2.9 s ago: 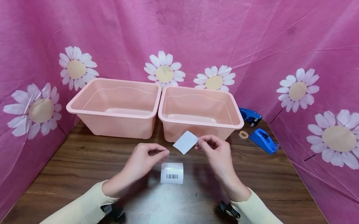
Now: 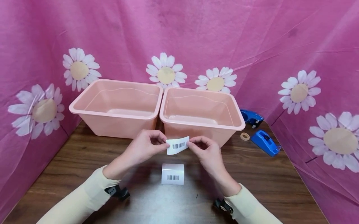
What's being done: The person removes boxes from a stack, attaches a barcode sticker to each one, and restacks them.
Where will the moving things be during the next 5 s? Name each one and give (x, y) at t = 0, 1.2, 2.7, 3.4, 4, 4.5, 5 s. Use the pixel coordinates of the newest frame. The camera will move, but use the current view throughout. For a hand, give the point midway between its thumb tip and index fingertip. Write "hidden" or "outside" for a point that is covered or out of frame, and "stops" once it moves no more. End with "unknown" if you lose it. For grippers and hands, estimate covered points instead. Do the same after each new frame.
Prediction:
white barcode sticker: (178, 146) (136, 130) (114, 126) stops
left hand: (171, 146) (130, 130) (106, 126) stops
right hand: (191, 144) (146, 134) (125, 129) stops

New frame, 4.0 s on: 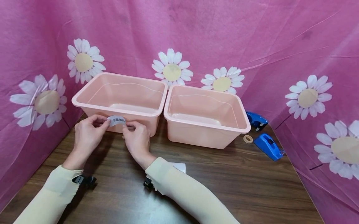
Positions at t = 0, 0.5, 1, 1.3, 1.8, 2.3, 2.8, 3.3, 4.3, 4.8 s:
right hand: (125, 125) (125, 124) (127, 126) (122, 129) (118, 125) (118, 125) (118, 126) (118, 126) (124, 125) (122, 125)

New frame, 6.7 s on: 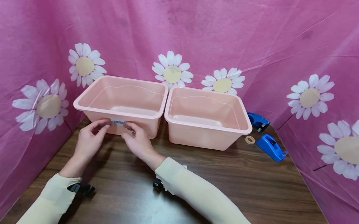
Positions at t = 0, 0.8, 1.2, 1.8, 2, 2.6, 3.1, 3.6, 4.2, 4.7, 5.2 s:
white barcode sticker: hidden (175, 180) (175, 180) (175, 180) (175, 180) (175, 180) (176, 180) (176, 179) (176, 179) (177, 178) (182, 152)
white sticker backing paper: (185, 167) (185, 167) (185, 167) (185, 167) (185, 167) (185, 167) (176, 174) (176, 174) (176, 174) (177, 173) (183, 146)
left hand: (110, 123) (125, 133) (150, 148) (162, 161) (164, 168) (168, 176) (169, 176) (169, 177) (169, 177) (170, 176) (174, 147)
right hand: (123, 128) (138, 141) (158, 146) (187, 155) (193, 161) (194, 174) (190, 178) (188, 179) (188, 180) (188, 178) (197, 151)

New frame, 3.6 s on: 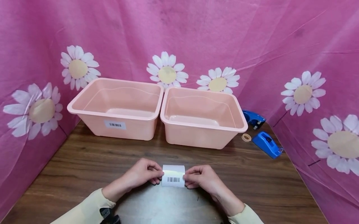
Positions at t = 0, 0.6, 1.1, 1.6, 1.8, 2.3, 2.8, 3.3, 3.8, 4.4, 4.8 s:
white barcode sticker: (173, 180) (173, 180) (174, 179) (178, 152) (183, 141) (190, 134) (187, 135) (186, 135) (188, 137) (185, 139) (186, 136)
white sticker backing paper: (173, 174) (173, 175) (174, 174) (180, 147) (185, 135) (193, 127) (189, 127) (188, 127) (192, 127) (189, 129) (188, 129)
left hand: (167, 177) (167, 178) (168, 177) (171, 147) (174, 137) (177, 128) (175, 127) (175, 125) (181, 130) (185, 134) (187, 136)
right hand: (186, 179) (186, 180) (186, 178) (194, 151) (201, 139) (207, 130) (205, 132) (205, 129) (195, 137) (190, 138) (188, 138)

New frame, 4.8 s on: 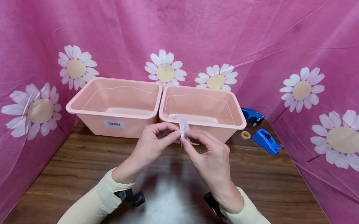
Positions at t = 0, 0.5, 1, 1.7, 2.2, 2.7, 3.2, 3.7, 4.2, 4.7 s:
white barcode sticker: (183, 134) (183, 133) (182, 132) (183, 135) (185, 135) (189, 133) (194, 133) (197, 140) (203, 142) (207, 144)
white sticker backing paper: (183, 126) (180, 125) (177, 125) (178, 126) (179, 121) (175, 120) (171, 123) (168, 132) (164, 135) (173, 157)
left hand: (185, 134) (185, 135) (185, 135) (183, 133) (180, 132) (172, 130) (165, 131) (159, 137) (154, 140) (166, 163)
right hand: (186, 136) (184, 137) (186, 137) (187, 136) (192, 135) (200, 135) (209, 135) (214, 140) (223, 145) (228, 145)

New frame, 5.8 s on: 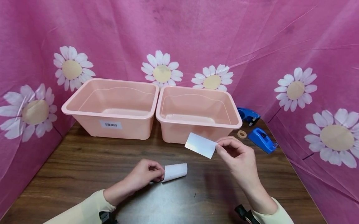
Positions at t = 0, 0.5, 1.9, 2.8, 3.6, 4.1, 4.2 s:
white barcode sticker: (201, 146) (200, 146) (188, 132) (192, 139) (190, 142) stops
left hand: (168, 176) (162, 168) (195, 140) (194, 144) (185, 140) stops
right hand: (220, 146) (219, 147) (198, 139) (195, 142) (205, 141) stops

